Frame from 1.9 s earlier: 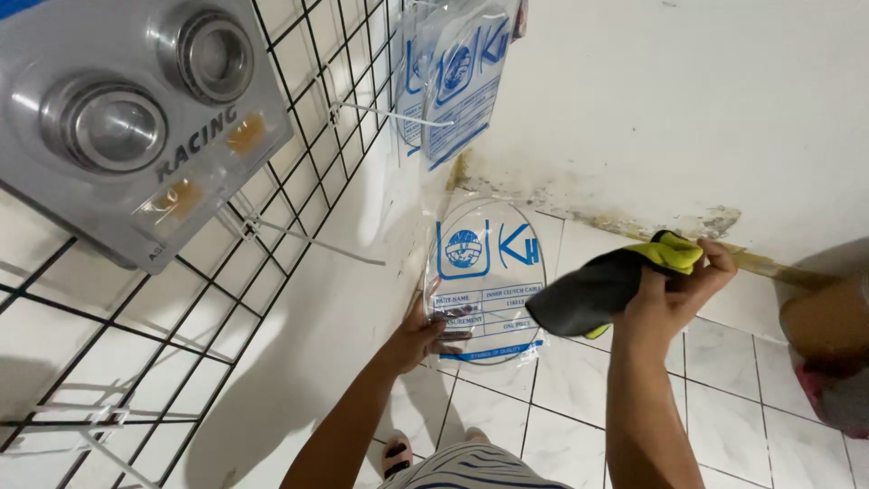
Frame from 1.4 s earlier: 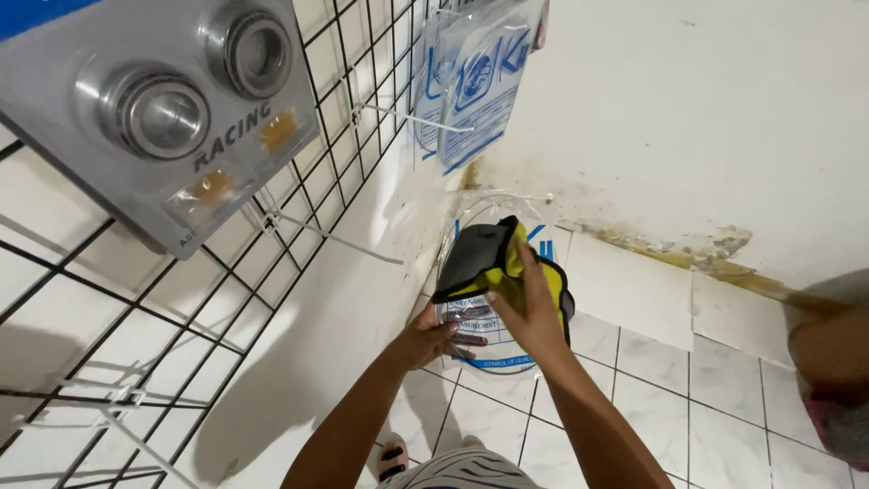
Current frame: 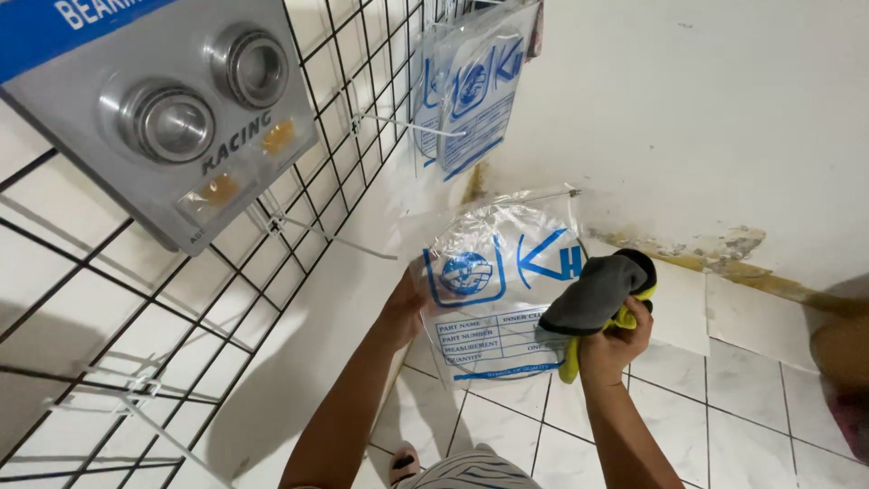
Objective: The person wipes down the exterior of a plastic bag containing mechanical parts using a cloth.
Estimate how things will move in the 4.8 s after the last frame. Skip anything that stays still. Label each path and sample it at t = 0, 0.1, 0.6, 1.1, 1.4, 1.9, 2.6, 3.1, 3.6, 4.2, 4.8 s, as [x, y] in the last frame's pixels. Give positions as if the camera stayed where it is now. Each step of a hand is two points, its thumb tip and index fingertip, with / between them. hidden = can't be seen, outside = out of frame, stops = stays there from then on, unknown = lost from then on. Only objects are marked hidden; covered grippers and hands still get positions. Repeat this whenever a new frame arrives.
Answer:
clear plastic bag with blue print and coiled cable: [502, 292] [498, 289] [510, 285] [516, 269] [529, 269] [535, 276] [531, 285] [509, 261] [494, 243] [502, 267] [497, 295]
yellow and grey cloth: [600, 299] [591, 299] [557, 275] [503, 306] [492, 324] [512, 322] [523, 309] [503, 309] [515, 290] [501, 307] [542, 294]
left hand: [428, 287]/[437, 249] [437, 285]/[445, 257] [460, 290]/[470, 247] [446, 287]/[489, 270] [445, 271]/[487, 279] [464, 289]/[494, 278] [484, 316]/[489, 270] [482, 331]/[490, 311] [479, 317]/[493, 266] [457, 319]/[465, 291] [483, 334]/[480, 266]
right hand: [589, 304]/[628, 302] [582, 305]/[617, 303] [572, 302]/[566, 276] [475, 318]/[509, 280] [486, 322]/[473, 310] [506, 316]/[502, 305] [506, 305]/[492, 282] [492, 304]/[497, 263] [493, 290]/[500, 286] [477, 310]/[471, 287] [540, 259]/[535, 238]

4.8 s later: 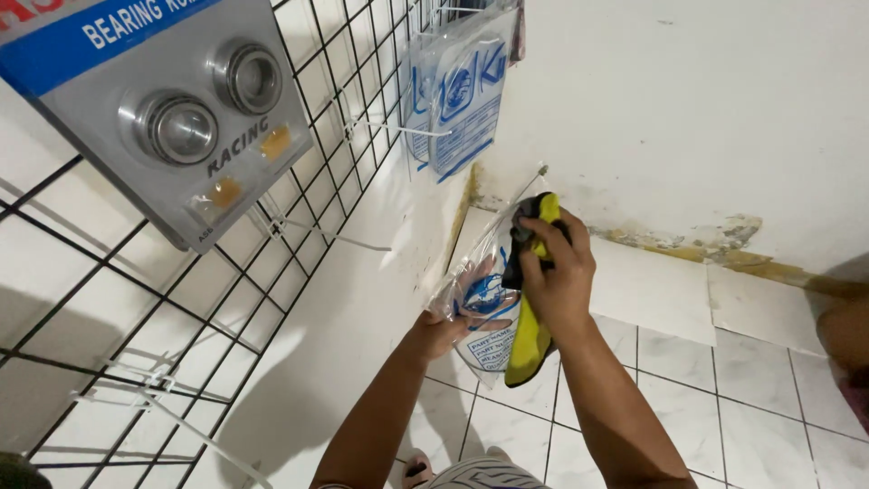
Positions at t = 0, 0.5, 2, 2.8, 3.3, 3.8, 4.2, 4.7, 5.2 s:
clear plastic bag with blue print and coiled cable: [492, 285] [481, 276] [501, 291] [489, 267] [470, 261] [483, 287] [488, 301] [520, 306] [475, 289]
yellow and grey cloth: [532, 278] [530, 304] [499, 325] [513, 353] [535, 342] [561, 309] [548, 296] [529, 301] [540, 347]
left hand: [481, 324]/[473, 257] [460, 311]/[440, 254] [402, 281]/[466, 257] [442, 307]/[444, 269] [411, 295]/[401, 250] [406, 298]/[433, 281] [434, 312]/[434, 267] [459, 323]/[475, 290] [423, 299]/[415, 254]
right hand: [528, 245]/[521, 225] [531, 273]/[523, 249] [466, 314]/[457, 303] [513, 361]/[504, 340] [539, 329]/[536, 303] [565, 296]/[558, 273] [540, 281]/[535, 250] [490, 311]/[473, 288] [541, 319]/[538, 298]

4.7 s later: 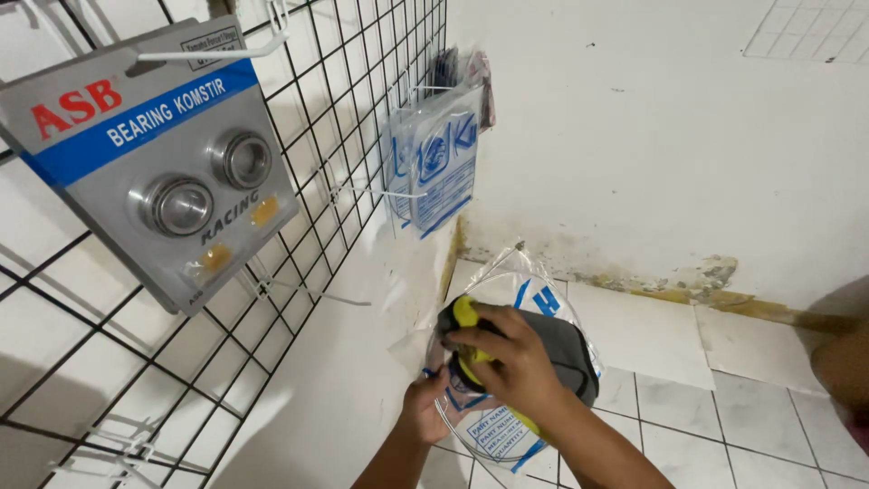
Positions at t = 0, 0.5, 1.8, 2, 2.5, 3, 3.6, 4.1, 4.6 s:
clear plastic bag with blue print and coiled cable: [505, 353] [459, 339] [499, 350] [480, 353] [459, 294] [462, 295] [476, 304] [497, 333] [496, 327]
yellow and grey cloth: [509, 346] [531, 394] [505, 351] [527, 343] [491, 397] [477, 400] [516, 357] [498, 358] [490, 370]
left hand: [447, 375]/[460, 340] [409, 353]/[399, 308] [451, 367]/[466, 344] [448, 363]/[449, 319] [421, 328]/[407, 287] [417, 330]/[405, 292] [428, 341]/[413, 297] [452, 370]/[462, 329] [448, 365]/[467, 350]
right hand: [473, 359]/[454, 337] [529, 365]/[524, 344] [478, 349]/[455, 333] [522, 313]/[507, 283] [492, 398]/[483, 381] [484, 413]/[460, 394] [489, 377]/[482, 365] [485, 344]/[477, 324] [459, 372]/[452, 353]

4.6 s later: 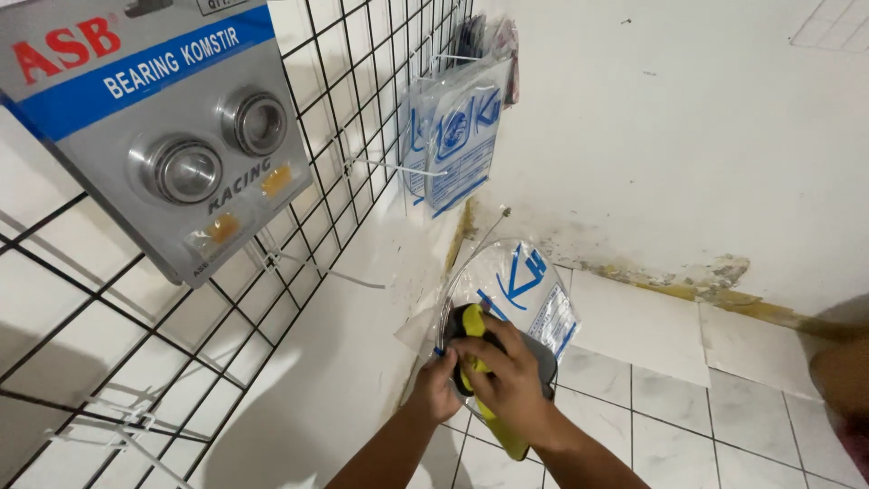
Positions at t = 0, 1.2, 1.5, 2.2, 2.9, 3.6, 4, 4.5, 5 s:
clear plastic bag with blue print and coiled cable: [502, 319] [515, 350] [514, 353] [517, 308] [529, 310] [522, 317] [522, 327] [525, 337] [521, 329]
yellow and grey cloth: [496, 364] [583, 321] [571, 367] [512, 377] [497, 344] [501, 343] [503, 343] [514, 336] [500, 346]
left hand: [450, 354]/[471, 340] [453, 346]/[476, 330] [444, 337]/[455, 317] [473, 333]/[474, 312] [443, 334]/[484, 317] [493, 340]/[480, 308] [485, 363]/[484, 318] [480, 371]/[482, 317] [475, 369]/[472, 322]
right hand: [463, 363]/[458, 344] [618, 304]/[589, 290] [576, 331]/[571, 320] [489, 408]/[476, 384] [499, 331]/[487, 297] [478, 325]/[462, 308] [492, 315]/[468, 304] [485, 302]/[463, 288] [484, 335]/[456, 323]

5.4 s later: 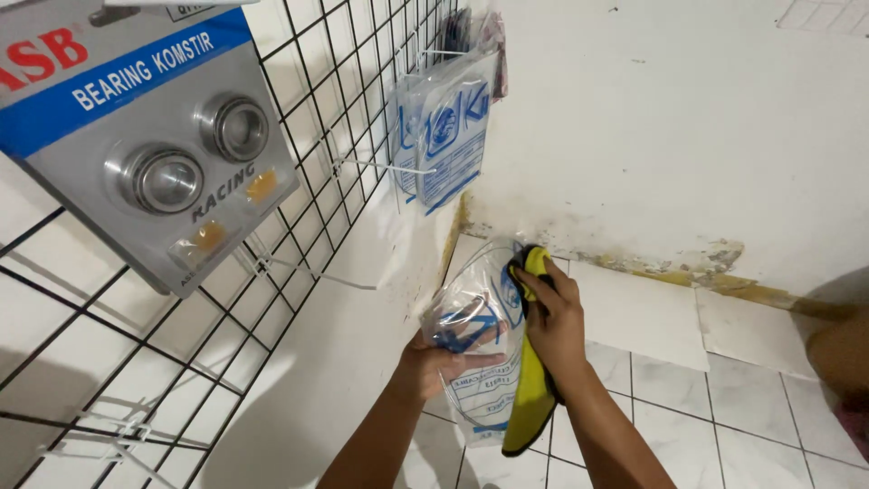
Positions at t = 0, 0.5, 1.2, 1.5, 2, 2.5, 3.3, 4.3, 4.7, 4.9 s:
clear plastic bag with blue print and coiled cable: [486, 342] [491, 351] [471, 335] [475, 322] [476, 327] [487, 299] [464, 288] [455, 303] [466, 306] [472, 303]
yellow and grey cloth: [532, 346] [541, 340] [532, 367] [530, 346] [524, 358] [464, 368] [493, 385] [514, 344] [505, 365] [514, 368]
left hand: [461, 364]/[441, 295] [470, 376]/[466, 311] [436, 353]/[454, 298] [443, 351]/[418, 286] [443, 339]/[433, 291] [391, 314]/[437, 304] [398, 300]/[394, 262] [394, 307]/[383, 278] [389, 303]/[409, 285] [397, 302]/[418, 282]
right hand: [534, 299]/[518, 272] [544, 290]/[528, 265] [530, 340]/[515, 302] [541, 338]/[526, 307] [536, 336]/[520, 307] [448, 371]/[424, 349] [491, 386]/[477, 367] [514, 353]/[501, 333] [503, 360]/[489, 340] [518, 340]/[507, 321]

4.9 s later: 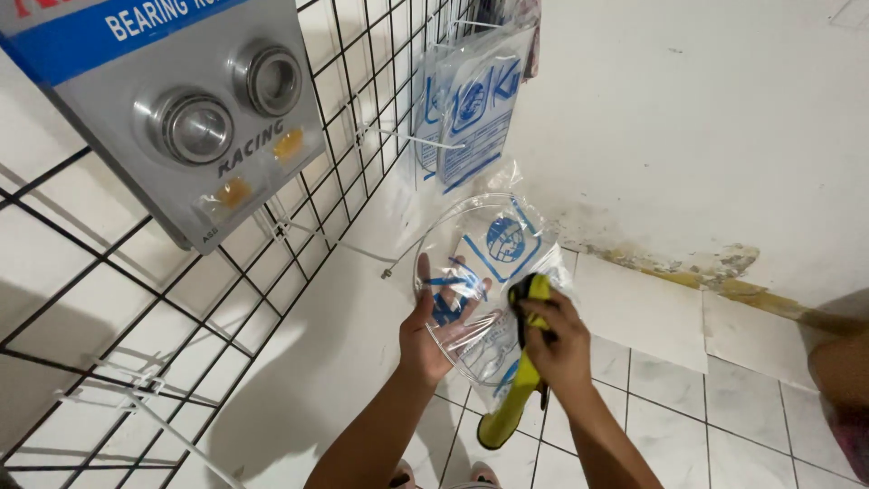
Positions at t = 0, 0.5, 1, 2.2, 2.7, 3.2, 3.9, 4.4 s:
clear plastic bag with blue print and coiled cable: [489, 285] [529, 310] [489, 323] [478, 265] [480, 280] [471, 278] [516, 299] [517, 346]
yellow and grey cloth: [525, 353] [507, 334] [543, 358] [497, 381] [526, 353] [559, 354] [573, 345] [583, 367]
left hand: [413, 278]/[436, 259] [477, 338]/[492, 309] [444, 322]/[448, 278] [418, 291]/[408, 254] [415, 308]/[407, 272] [385, 301]/[364, 271] [416, 358]/[392, 281] [415, 284]/[425, 275]
right hand: [531, 325]/[522, 305] [489, 337]/[478, 322] [547, 333]/[542, 307] [507, 371]/[495, 348] [541, 332]/[543, 309] [596, 334]/[577, 321] [598, 357]/[604, 328] [616, 365]/[629, 335]

